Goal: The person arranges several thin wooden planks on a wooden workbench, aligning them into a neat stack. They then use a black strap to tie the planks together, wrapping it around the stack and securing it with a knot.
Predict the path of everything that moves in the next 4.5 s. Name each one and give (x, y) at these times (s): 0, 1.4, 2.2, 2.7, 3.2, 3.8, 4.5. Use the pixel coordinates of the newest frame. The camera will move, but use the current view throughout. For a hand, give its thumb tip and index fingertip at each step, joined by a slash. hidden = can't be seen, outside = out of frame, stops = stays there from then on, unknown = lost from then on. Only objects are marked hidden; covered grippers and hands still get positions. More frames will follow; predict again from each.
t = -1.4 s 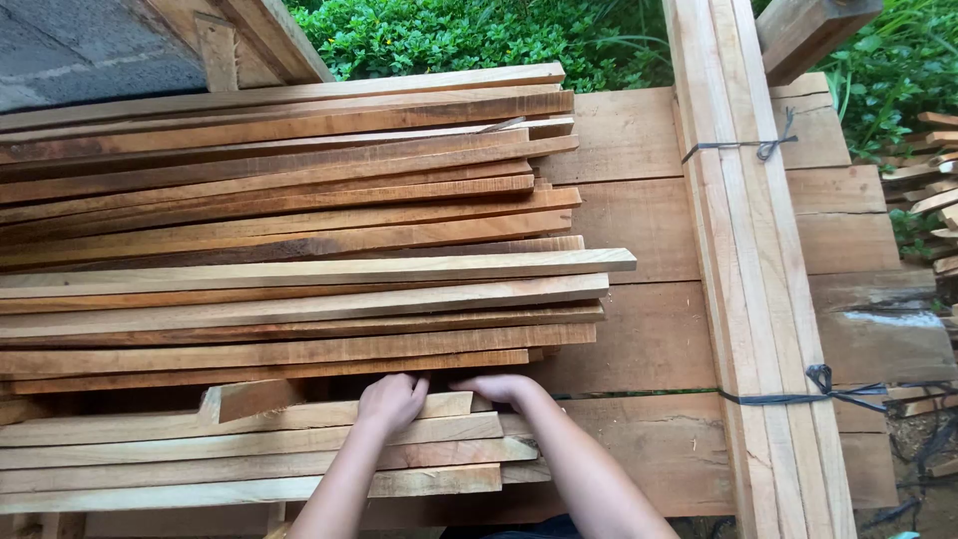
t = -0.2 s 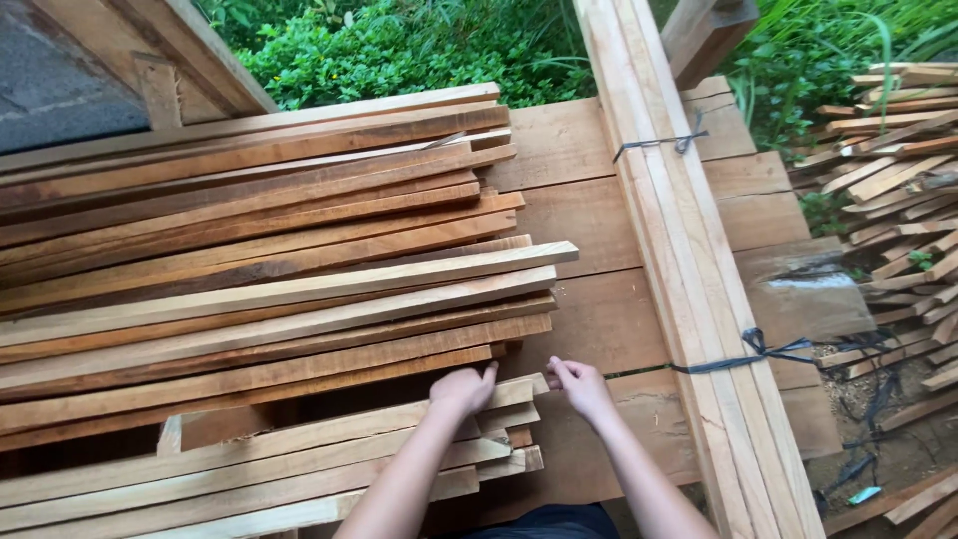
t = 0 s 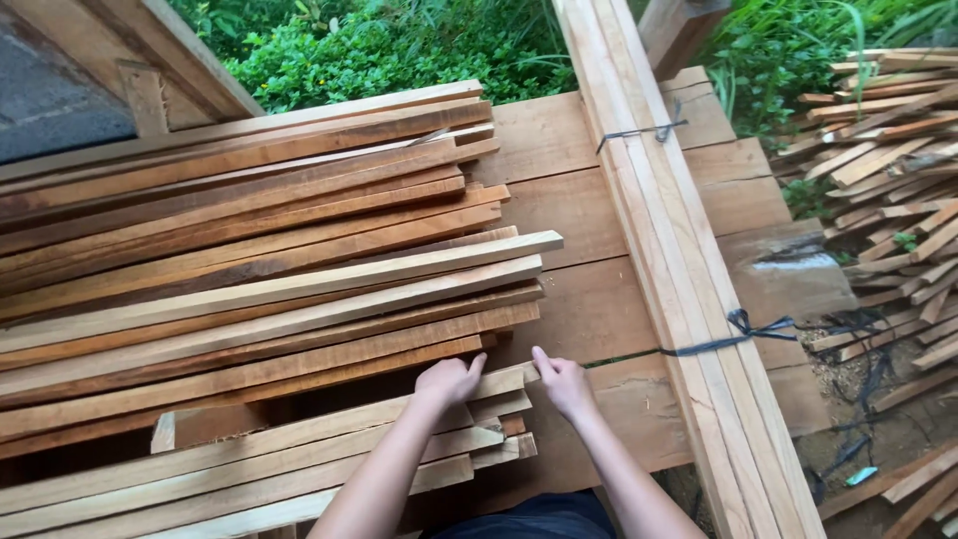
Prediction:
right hand: (537, 352)/(538, 363) (525, 368)/(522, 379) (536, 387)/(527, 390) (510, 412)/(502, 416) (536, 403)/(526, 401) (532, 425)/(517, 424) (555, 405)/(545, 409)

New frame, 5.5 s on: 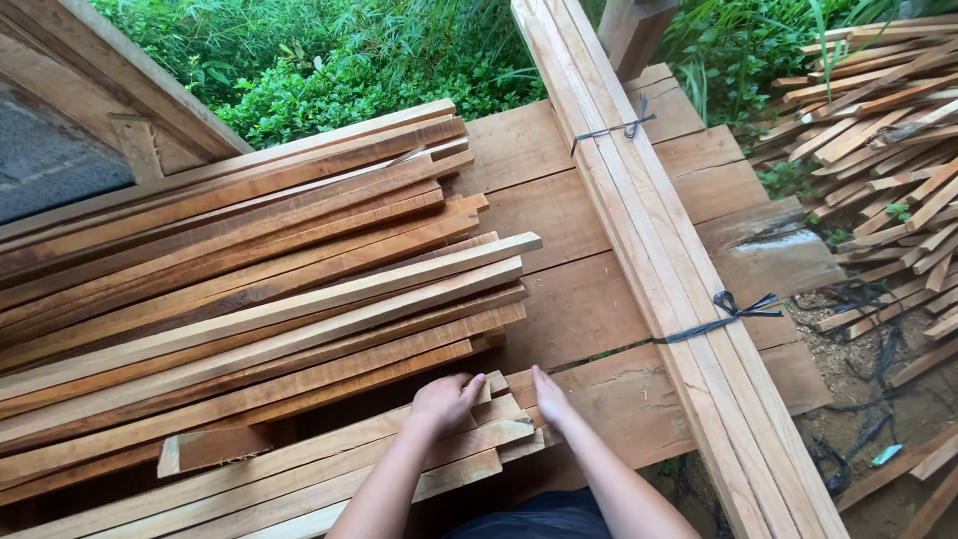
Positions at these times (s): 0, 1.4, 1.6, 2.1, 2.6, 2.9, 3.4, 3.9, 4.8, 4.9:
stack of thin pale wooden planks: (281, 487) (303, 490) (307, 493) (296, 493) (301, 489) (300, 492) (296, 491) (295, 497) (284, 503) (280, 502)
left hand: (482, 378)/(471, 384) (489, 411)/(469, 380) (491, 413)/(473, 381) (501, 405)/(486, 384) (520, 404)/(510, 374) (519, 404)/(511, 377) (525, 402)/(516, 377) (496, 405)/(476, 374) (482, 497)/(478, 436) (485, 497)/(479, 433)
right hand: (536, 366)/(532, 367) (543, 393)/(535, 374) (538, 390)/(537, 371) (540, 361)/(527, 377) (537, 351)/(529, 367) (532, 353)/(513, 384) (546, 353)/(515, 369) (555, 382)/(551, 387) (502, 410)/(506, 408) (506, 411)/(512, 404)

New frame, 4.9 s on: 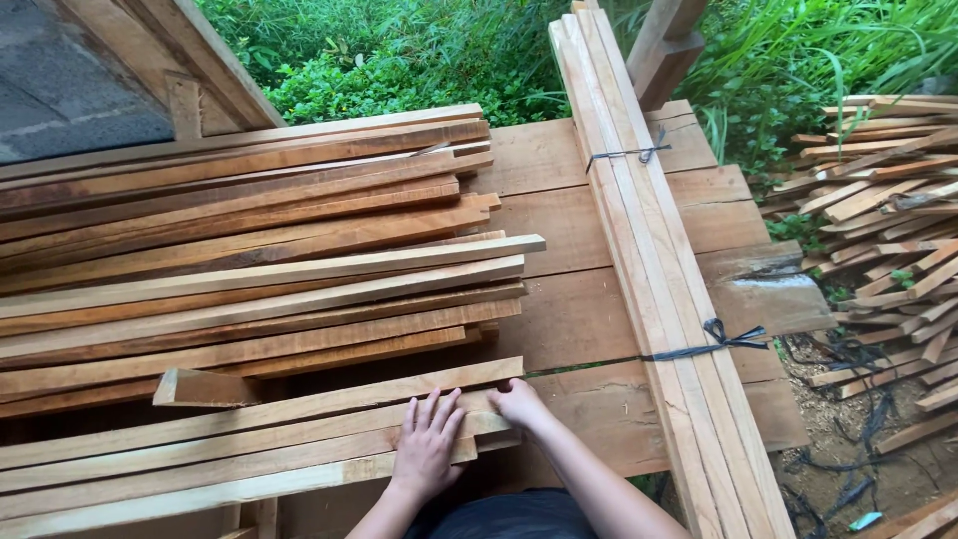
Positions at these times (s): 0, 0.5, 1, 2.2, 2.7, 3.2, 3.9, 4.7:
left hand: (459, 468)/(460, 407) (463, 398)/(429, 359) (455, 370)/(437, 384) (456, 377)/(440, 378) (459, 379)/(442, 379) (460, 379)/(446, 378) stops
right hand: (489, 394)/(496, 389) (492, 406)/(495, 396) (533, 397)/(533, 389) (523, 348)/(499, 352) (528, 349)/(506, 350) (526, 349)/(510, 351) (537, 360)/(511, 373) (538, 363)/(515, 378)

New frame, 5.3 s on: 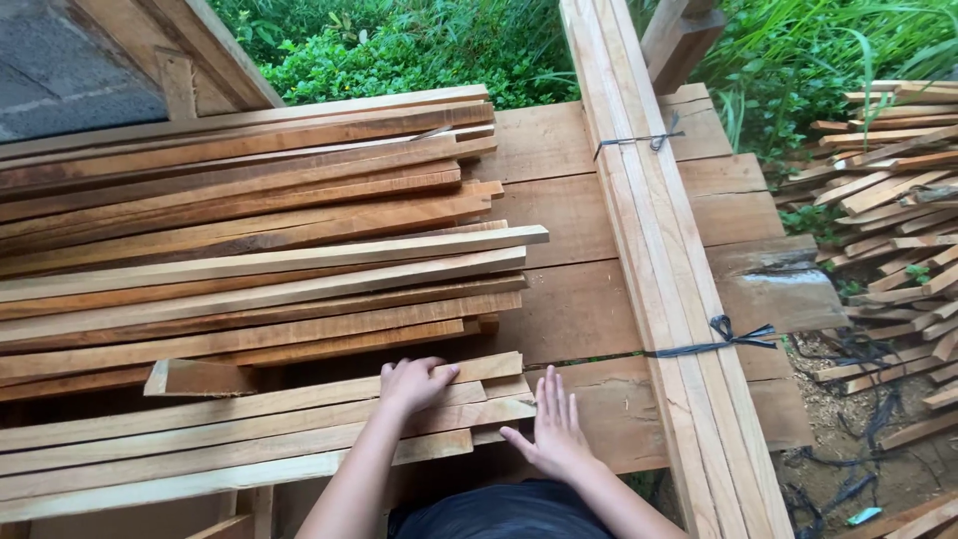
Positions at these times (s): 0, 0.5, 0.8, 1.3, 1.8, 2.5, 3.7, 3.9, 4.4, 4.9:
left hand: (455, 369)/(442, 366) (454, 368)/(443, 366) (456, 369)/(445, 365) (455, 366)/(444, 362) (456, 365)/(444, 360) (458, 364)/(445, 362) (458, 363)/(448, 359) (460, 364)/(446, 357) (446, 367)/(441, 358) (437, 361)/(436, 359)
right hand: (503, 432)/(545, 376) (557, 364)/(535, 372) (533, 351)/(515, 364) (526, 377)/(534, 363) (515, 442)/(525, 407) (573, 403)/(568, 391) (532, 364)/(513, 381) (536, 363)/(514, 376) (447, 461)/(448, 387) (456, 454)/(441, 393)

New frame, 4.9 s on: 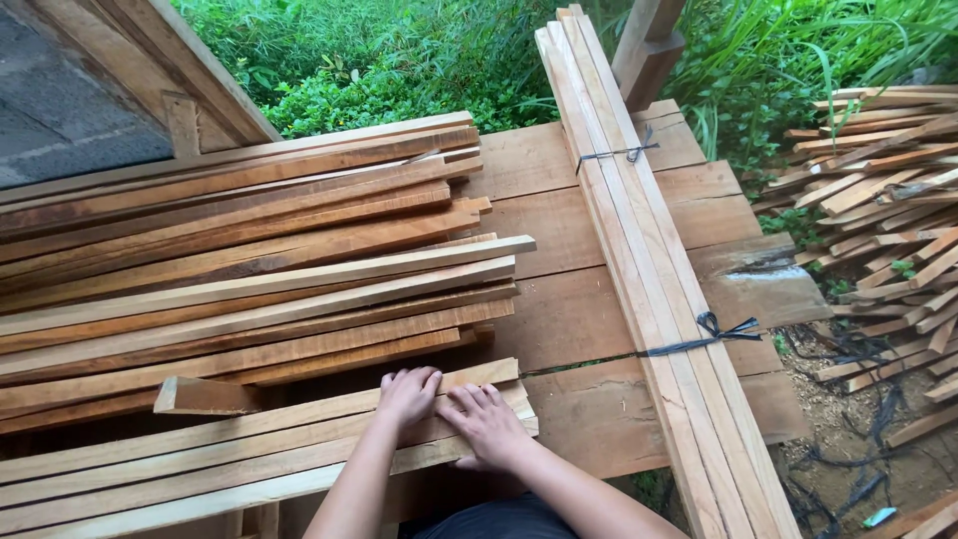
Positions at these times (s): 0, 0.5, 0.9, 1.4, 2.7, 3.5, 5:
stack of thin pale wooden planks: (266, 451) (280, 449) (282, 448) (289, 443) (277, 445) (265, 443) (266, 446)
left hand: (437, 375)/(435, 374) (456, 415)/(425, 354) (447, 468)/(443, 373) (452, 467)/(444, 371) (450, 464)/(443, 370) (454, 463)/(448, 369) (475, 456)/(450, 367)
right hand: (458, 464)/(441, 404) (540, 447)/(520, 386) (534, 332)/(531, 346) (528, 327)/(518, 353) (555, 328)/(543, 350) (514, 339)/(496, 361) (526, 356)/(506, 371)

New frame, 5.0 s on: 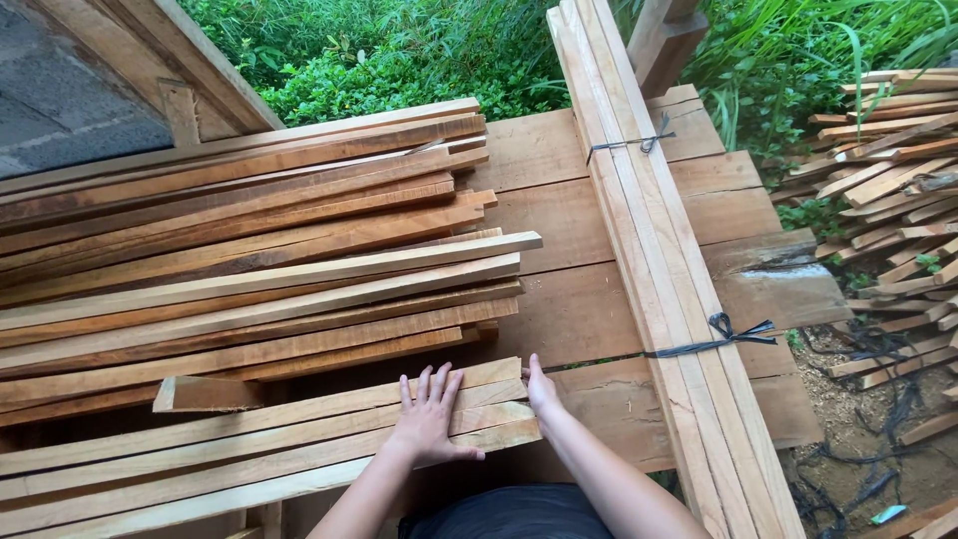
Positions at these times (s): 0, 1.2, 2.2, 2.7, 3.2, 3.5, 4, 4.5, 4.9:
stack of thin pale wooden planks: (269, 448) (263, 442) (266, 439) (269, 447) (267, 439) (263, 442) (270, 439) (272, 440) (230, 461)
left hand: (481, 461)/(455, 369) (485, 432)/(454, 359) (485, 430)/(453, 357) (487, 438)/(462, 357) (481, 430)/(463, 359) (480, 429)/(462, 357) (486, 427)/(461, 355) (488, 434)/(459, 352) (414, 429)/(405, 372)
right hand: (533, 356)/(512, 370) (542, 368)/(510, 382) (535, 340)/(508, 356) (531, 343)/(511, 363) (526, 347)/(507, 360) (524, 348)/(508, 364) (526, 332)/(499, 343) (565, 351)/(539, 357) (556, 361)/(564, 357)

